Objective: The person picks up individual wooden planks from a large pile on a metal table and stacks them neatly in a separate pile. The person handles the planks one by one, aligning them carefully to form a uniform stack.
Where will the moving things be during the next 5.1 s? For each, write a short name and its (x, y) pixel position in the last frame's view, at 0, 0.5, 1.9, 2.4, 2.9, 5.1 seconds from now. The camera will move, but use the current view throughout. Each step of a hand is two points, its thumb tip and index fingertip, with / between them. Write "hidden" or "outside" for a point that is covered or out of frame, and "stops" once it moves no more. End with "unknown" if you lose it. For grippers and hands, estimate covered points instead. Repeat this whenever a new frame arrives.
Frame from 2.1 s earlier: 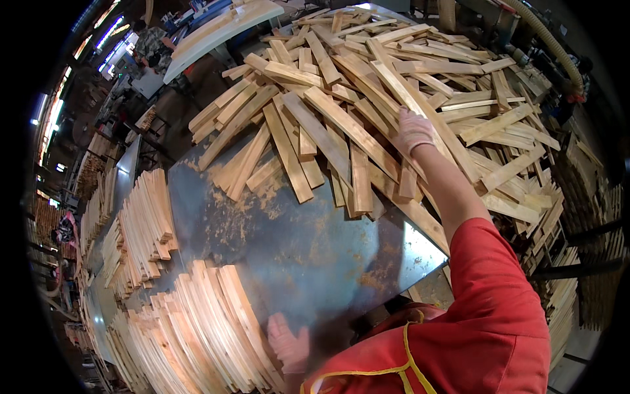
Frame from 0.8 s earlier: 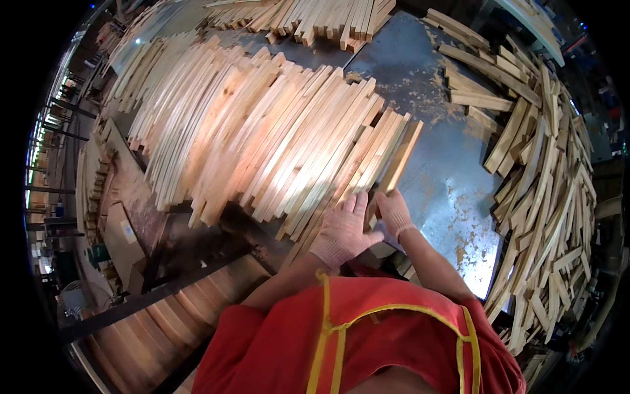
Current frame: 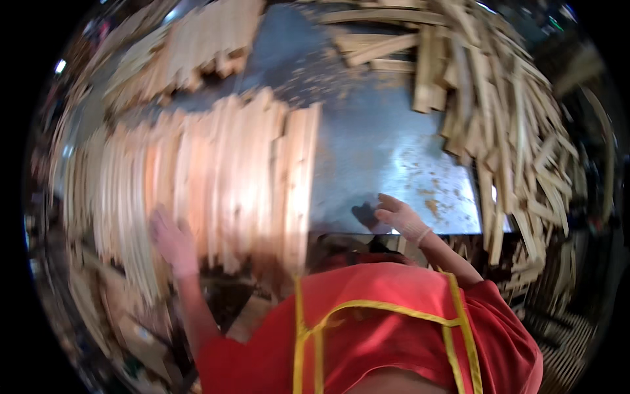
light wooden plank: hidden (501, 140) (322, 170) stops
bunch of pale planks: hidden hidden (519, 113) (509, 104) (474, 143) (374, 182)
left hand: (187, 225)/(164, 209) (302, 211)/(280, 190) (271, 181)/(262, 163) (327, 192)/(319, 173) (420, 187)/(414, 164) (386, 226)/(366, 204)
right hand: (377, 212)/(379, 197) (498, 171)/(506, 170) (391, 199)/(394, 184) (494, 137)/(511, 129) (442, 201)/(435, 182) (393, 219)/(386, 197)

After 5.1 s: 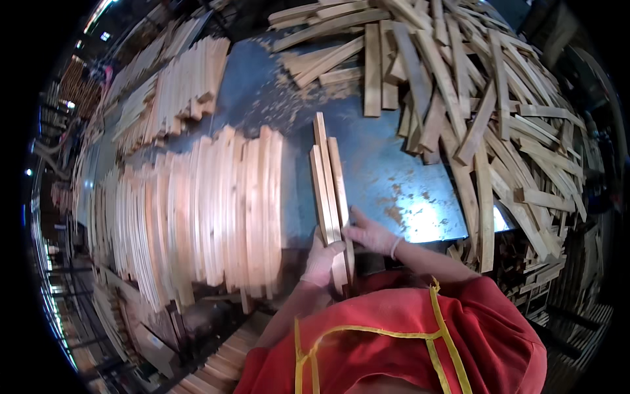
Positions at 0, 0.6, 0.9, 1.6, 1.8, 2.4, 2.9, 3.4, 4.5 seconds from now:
bunch of pale planks: (330, 197) (276, 207) (276, 207) (276, 207) (276, 207) (276, 207) hidden hidden hidden
long pale plank: (442, 84) (442, 84) (423, 69) (348, 170) (338, 186) (289, 203) (289, 203) (289, 203) hidden
pale narrow plank: (459, 67) (459, 67) (459, 67) (427, 88) (368, 152) (304, 197) (304, 197) (304, 197) hidden
reddish brown plank: (433, 120) (433, 120) (433, 120) (433, 120) (433, 120) (431, 101) (417, 159) (396, 170) (314, 203)
flat tan plank: hidden hidden hidden hidden hidden (493, 85) (493, 85) (480, 94) (482, 116)
grey weathered plank: (413, 74) (413, 74) (413, 74) (413, 74) (413, 74) (413, 74) (413, 74) (413, 74) (405, 90)
left hand: (343, 239)/(327, 220) (318, 256)/(295, 228) (374, 227)/(357, 194) (368, 201)/(363, 197) (350, 210)/(344, 203) (333, 251)/(312, 229) (396, 210)/(377, 192) (385, 227)/(379, 217) (373, 242)/(360, 217)
right hand: (341, 232)/(344, 211) (372, 131)/(379, 115) (436, 114)/(446, 105) (426, 133)/(435, 114) (375, 214)/(374, 188) (397, 114)/(417, 99) (426, 184)/(433, 162) (472, 111)/(470, 110) (405, 153)/(426, 125)

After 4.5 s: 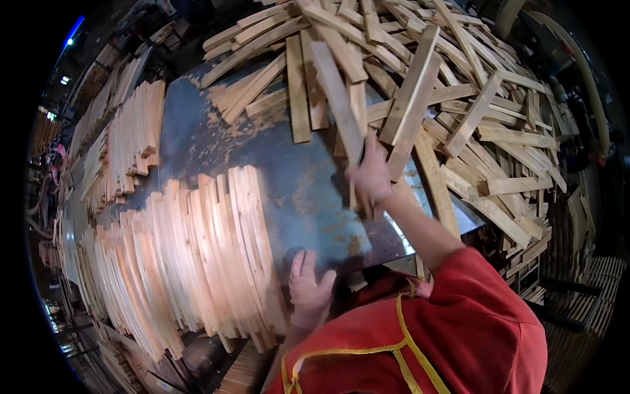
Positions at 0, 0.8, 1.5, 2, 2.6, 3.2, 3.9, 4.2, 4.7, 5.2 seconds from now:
grey weathered plank: (338, 103) (287, 222) (283, 261) (283, 261) (283, 261) hidden hidden hidden hidden hidden
brown wooden plank: (413, 118) (360, 174) (293, 254) (293, 254) (293, 254) hidden hidden hidden hidden hidden
yellowish wooden plank: hidden hidden hidden hidden (249, 272) (186, 304) (127, 298) (134, 306) stops
wide bundle of aligned planks: hidden hidden hidden hidden hidden hidden (248, 254) (248, 254) (247, 261) (273, 237)
left hand: (329, 272)/(311, 250) (331, 293)/(311, 283) (274, 337)/(253, 330) (259, 344)/(264, 341) (272, 327)/(281, 322) (236, 336)/(228, 326) (149, 294)/(150, 293) (146, 300)/(134, 300) (224, 329)/(230, 323) (266, 295)/(249, 284)
right hand: (349, 173)/(369, 137) (367, 199)/(367, 181) (407, 209)/(420, 196) (304, 246)/(303, 233) (313, 239)/(307, 226) (232, 268)/(227, 231) (314, 230)/(318, 210) (323, 255)/(329, 240) (299, 265)/(296, 239) (311, 223)/(318, 206)

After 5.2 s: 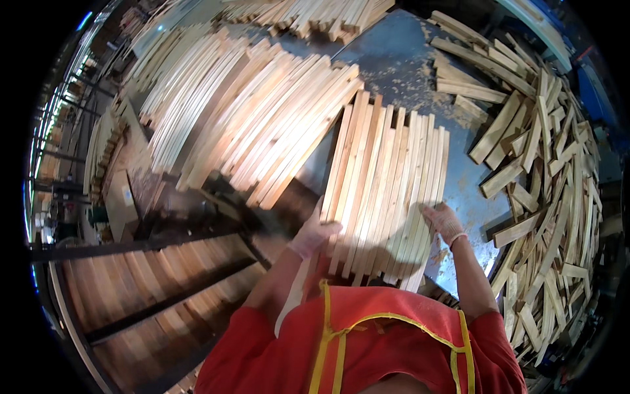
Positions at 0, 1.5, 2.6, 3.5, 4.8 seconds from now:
wide bundle of aligned planks: (384, 192) (330, 8) stops
light tan plank: hidden (528, 145) (359, 159) (313, 154) (324, 140)
left hand: (340, 226)/(326, 203) (306, 89)/(302, 70) (321, 229)/(316, 201) (278, 166)/(285, 154) (481, 154)/(470, 134)
right hand: (422, 213)/(431, 207) (495, 137)/(515, 133) (338, 176)/(348, 173) (346, 212)/(359, 204) (501, 147)/(505, 150)

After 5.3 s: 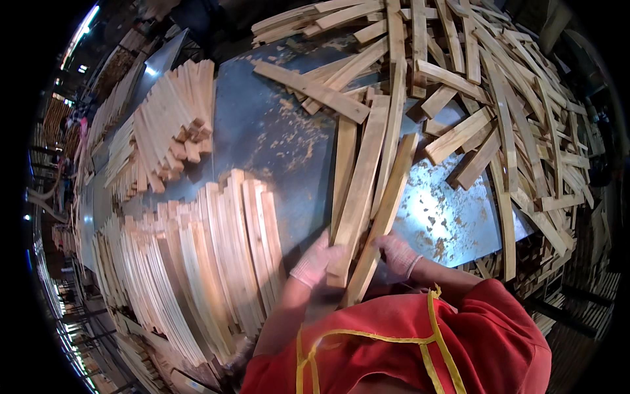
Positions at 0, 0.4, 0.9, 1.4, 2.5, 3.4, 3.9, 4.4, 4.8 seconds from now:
bunch of broad planks: (362, 192) (334, 243) (308, 246) (309, 249) (298, 245) (299, 237) (272, 230) hidden hidden
tan wooden plank: (311, 91) (311, 91) (311, 91) (311, 91) (305, 89) (345, 206) (289, 218) (291, 227) (291, 227)
long tan plank: (392, 133) (392, 133) (392, 133) (392, 133) (392, 133) (392, 133) (392, 133) (398, 133) (383, 190)
thin greyish slat: hidden hidden hidden hidden hidden hidden (508, 141) (499, 118) (461, 175)
left hand: (341, 247)/(340, 227) (326, 318)/(322, 287) (300, 310)/(319, 288) (298, 296)/(316, 292) (282, 258)/(266, 251) (331, 291)/(321, 276) (311, 293)/(298, 278) (399, 210)/(380, 174) (377, 247)/(379, 228)
right hand: (374, 245)/(370, 238) (348, 263)/(346, 247) (329, 264)/(322, 249) (328, 272)/(318, 261) (328, 123)/(326, 91) (360, 252)/(370, 242) (313, 292)/(306, 272) (498, 140)/(515, 129) (455, 203)/(452, 193)

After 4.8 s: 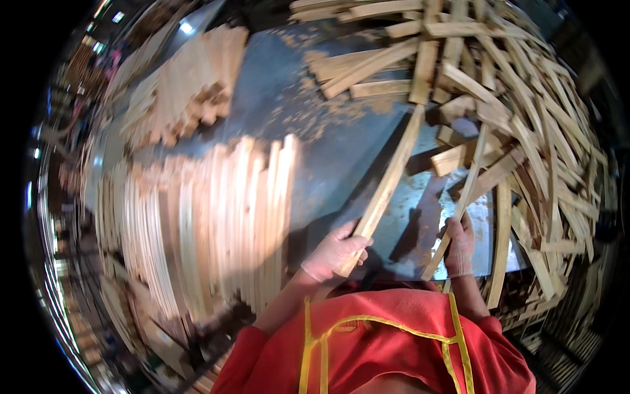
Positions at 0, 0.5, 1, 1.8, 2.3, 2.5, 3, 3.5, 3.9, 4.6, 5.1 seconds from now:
long tan plank: (384, 189) (292, 214) (287, 217) (287, 217) (287, 217) (287, 217) hidden hidden hidden hidden hidden
thin greyish slat: (465, 192) (313, 223) (165, 248) hidden hidden hidden hidden hidden hidden hidden hidden
pair of pale planks: hidden hidden hidden (545, 142) (402, 190) (353, 224) (297, 231) (307, 222) (307, 222) hidden hidden
bright yellowish plank: (458, 158) (458, 158) (458, 158) (458, 158) (458, 158) (458, 158) (458, 158) (458, 158) (467, 165) (315, 231) (309, 230)
smooth tan plank: hidden hidden hidden hidden hidden hidden hidden (500, 94) (505, 123) (326, 218) (321, 225)
left hand: (364, 243)/(370, 226) (296, 279)/(273, 255) (177, 268)/(166, 256) (263, 252)/(240, 231) (405, 264)/(404, 241) (368, 280)/(363, 261) (337, 281)/(316, 255) (432, 196)/(437, 154) (407, 209)/(411, 174) (328, 308)/(303, 292) (288, 305)/(295, 302)
right hand: (453, 219)/(452, 207) (321, 265)/(322, 247) (344, 274)/(353, 245) (534, 191)/(550, 170) (399, 221)/(412, 193) (353, 255)/(365, 230) (326, 255)/(325, 233) (519, 135)/(534, 115) (526, 183)/(527, 168) (327, 269)/(334, 250) (481, 220)/(472, 194)

